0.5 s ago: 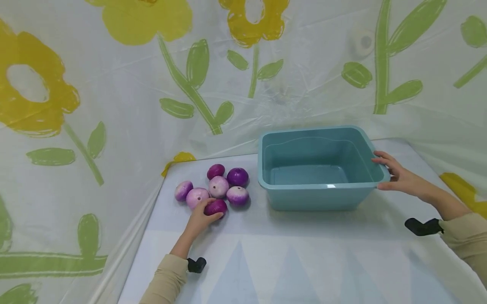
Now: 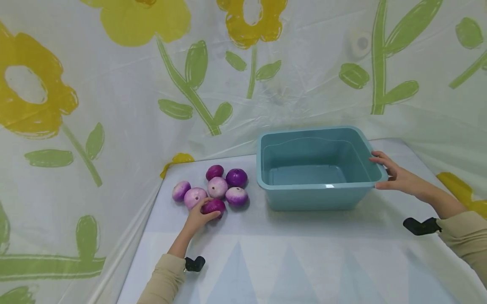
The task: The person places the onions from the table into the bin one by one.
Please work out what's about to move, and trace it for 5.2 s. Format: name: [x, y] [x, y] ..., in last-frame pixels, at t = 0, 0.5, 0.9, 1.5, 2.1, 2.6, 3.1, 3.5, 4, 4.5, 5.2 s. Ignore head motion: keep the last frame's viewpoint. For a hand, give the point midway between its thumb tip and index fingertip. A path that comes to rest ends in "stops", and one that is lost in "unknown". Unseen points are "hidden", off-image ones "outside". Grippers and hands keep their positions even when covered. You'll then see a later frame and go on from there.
magenta onion: [213, 209] [205, 192] [200, 178] [202, 156] [222, 132] [253, 126] [284, 134] [295, 143] [312, 175] stops
left hand: [214, 206] [204, 190] [199, 176] [200, 153] [219, 130] [252, 123] [283, 130] [293, 139] [288, 134] [256, 133] [234, 188]

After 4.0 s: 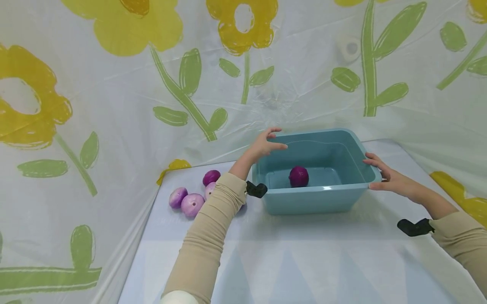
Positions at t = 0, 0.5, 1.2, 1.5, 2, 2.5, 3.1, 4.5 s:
white and purple onion: [234, 202] [234, 202] [234, 202] [233, 201] [233, 200] [228, 190] [218, 174] [236, 138]
left hand: [283, 137] [251, 137] [231, 193] [231, 198] [233, 197] [228, 186] [217, 169] [235, 131]

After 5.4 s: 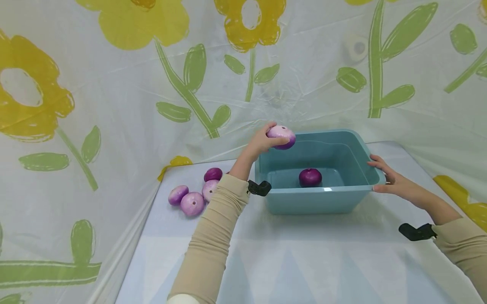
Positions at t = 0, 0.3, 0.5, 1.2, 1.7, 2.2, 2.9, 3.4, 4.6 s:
white and purple onion: [282, 137] [286, 142] [289, 148] [304, 185] stops
pale pink and purple onion: [210, 191] [210, 191] [210, 191] [210, 191] [210, 191] [217, 191] [216, 192] [214, 187] [218, 154]
left hand: [281, 131] [286, 136] [286, 136] [256, 137] [219, 166] [218, 188] [216, 188] [214, 184] [215, 148]

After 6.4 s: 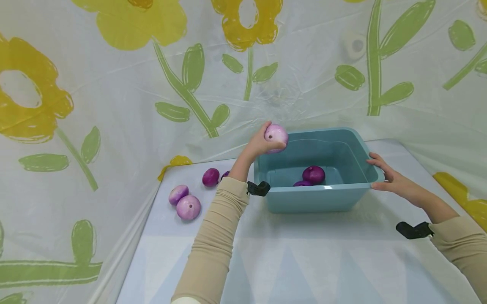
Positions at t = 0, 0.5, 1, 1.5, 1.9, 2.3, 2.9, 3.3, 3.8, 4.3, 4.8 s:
pale pink and purple onion: [276, 138] [282, 148] [281, 176] stops
pale pink and purple onion: [188, 208] [188, 208] [188, 208] [188, 208] [188, 208] [188, 208] [189, 206] [191, 205] [192, 203] [190, 194] [194, 178]
left hand: [276, 132] [275, 135] [261, 138] [226, 153] [202, 173] [190, 189] [186, 205] [188, 204] [190, 202] [188, 193] [191, 176]

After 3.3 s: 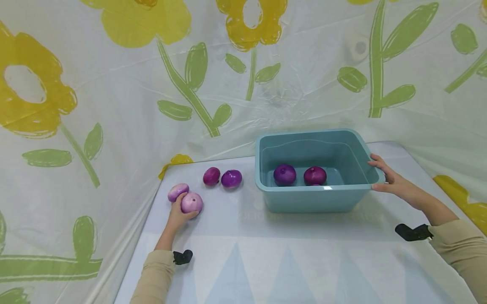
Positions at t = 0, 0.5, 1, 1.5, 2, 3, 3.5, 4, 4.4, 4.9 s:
pale pink and purple onion: [192, 203] [193, 202] [191, 192] [196, 177] [205, 160] [235, 135] [262, 133] [282, 138] [287, 141] [298, 180]
left hand: [189, 203] [190, 200] [189, 191] [193, 175] [203, 158] [235, 133] [261, 131] [282, 135] [285, 137] [275, 136]

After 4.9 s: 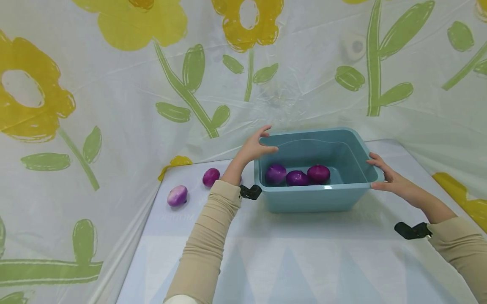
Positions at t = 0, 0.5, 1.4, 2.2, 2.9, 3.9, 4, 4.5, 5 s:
dark purple onion: [230, 178] [230, 178] [230, 178] [233, 178] [232, 177] [220, 153] [219, 152] [222, 136] [239, 125]
left hand: [273, 136] [249, 140] [231, 173] [231, 180] [229, 178] [218, 153] [217, 151] [221, 135] [239, 123]

